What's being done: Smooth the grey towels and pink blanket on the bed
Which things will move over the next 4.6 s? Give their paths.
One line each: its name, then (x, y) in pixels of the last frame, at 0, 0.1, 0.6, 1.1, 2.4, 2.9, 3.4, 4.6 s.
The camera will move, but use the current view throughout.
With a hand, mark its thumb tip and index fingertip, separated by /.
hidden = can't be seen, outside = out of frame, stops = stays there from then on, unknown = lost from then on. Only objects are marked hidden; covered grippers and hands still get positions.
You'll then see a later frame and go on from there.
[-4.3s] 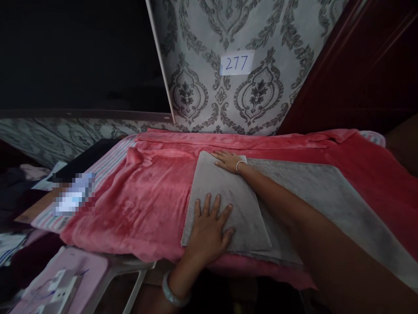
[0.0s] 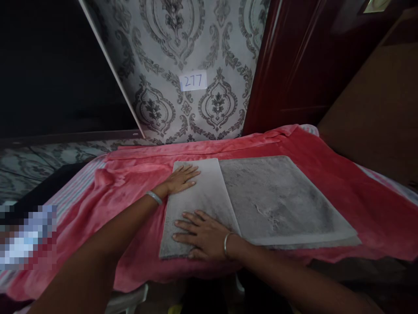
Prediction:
grey towel: (245, 202) (245, 202) (245, 202) (245, 202) (226, 195) (220, 202) (218, 204) (212, 203)
left hand: (195, 184)/(200, 174) (195, 178)/(199, 169) (195, 167)/(196, 161) (222, 211)/(223, 195) (228, 218)/(228, 199) (195, 188)/(198, 183) (203, 178)/(202, 161) (183, 186)/(183, 170)
right hand: (186, 262)/(173, 240) (185, 261)/(172, 239) (185, 253)/(173, 234) (244, 265)/(231, 244) (320, 181)/(320, 187) (207, 231)/(200, 219) (206, 234)/(197, 222) (178, 242)/(174, 239)

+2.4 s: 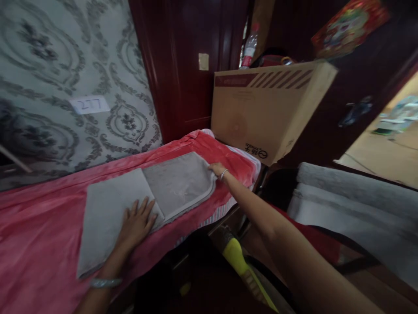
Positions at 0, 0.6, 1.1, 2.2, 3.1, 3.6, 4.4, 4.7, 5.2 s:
grey towel: (152, 197) (141, 204) (140, 206) (135, 208) (129, 211) stops
left hand: (155, 214)/(155, 201) (115, 202)/(122, 199) (125, 192)/(123, 177) (106, 208)/(105, 193) (137, 234)/(135, 215) (137, 243)/(133, 221) (139, 247)/(133, 222) (137, 246)/(132, 221) (134, 236)/(132, 219)
right hand: (205, 164)/(207, 168) (132, 232)/(126, 227) (129, 233)/(120, 230) (102, 259)/(98, 259) (140, 214)/(132, 209) (134, 194)/(128, 188) (112, 201)/(103, 197) (109, 189)/(105, 187) (145, 201)/(136, 195)

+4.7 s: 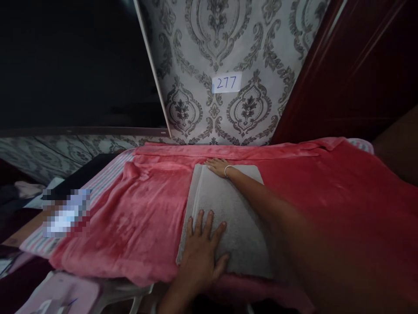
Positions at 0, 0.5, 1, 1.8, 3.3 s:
grey towel: (229, 216) (229, 216) (229, 216) (229, 216) (269, 218)
left hand: (224, 255)/(226, 223) (227, 245)/(227, 220) (259, 281)/(273, 252) (262, 283)/(272, 249) (279, 209)/(275, 205)
right hand: (206, 166)/(203, 162) (244, 207)/(234, 191) (236, 182)/(230, 172) (262, 191)/(259, 179) (268, 233)/(268, 220)

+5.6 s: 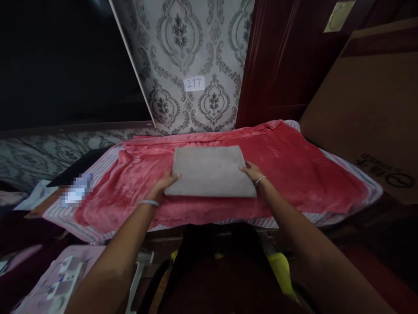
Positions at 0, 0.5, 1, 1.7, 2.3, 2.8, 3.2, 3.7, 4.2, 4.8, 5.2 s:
left hand: (181, 172)/(178, 169) (197, 170)/(194, 161) (202, 175)/(198, 166) (201, 175)/(198, 166) (206, 161)/(201, 154) (194, 164)/(189, 157) (206, 175)/(208, 168) (193, 172)/(191, 163) (194, 172)/(192, 163) (196, 183)/(194, 173) (197, 182)/(195, 173)
right hand: (235, 165)/(238, 161) (211, 167)/(211, 155) (225, 172)/(229, 162) (214, 162)/(219, 154) (217, 161)/(223, 154) (217, 161)/(223, 155) (217, 161)/(223, 155) (195, 163)/(194, 157) (243, 163)/(247, 158) (213, 185)/(216, 175) (248, 190)/(246, 179)

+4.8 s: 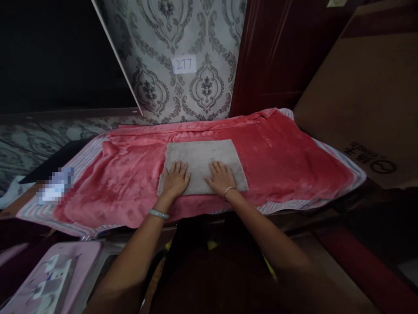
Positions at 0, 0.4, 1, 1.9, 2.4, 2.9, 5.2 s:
grey towel: (202, 167) (202, 167) (202, 167) (207, 173) (203, 176) (208, 174) hidden
left hand: (188, 174)/(186, 164) (188, 173)/(186, 164) (177, 182)/(175, 172) (170, 177)/(167, 174) (172, 179)/(169, 177) (190, 185)/(187, 178) outside
right hand: (205, 176)/(209, 165) (240, 179)/(239, 169) (184, 197)/(182, 181) (236, 171)/(241, 165) unknown

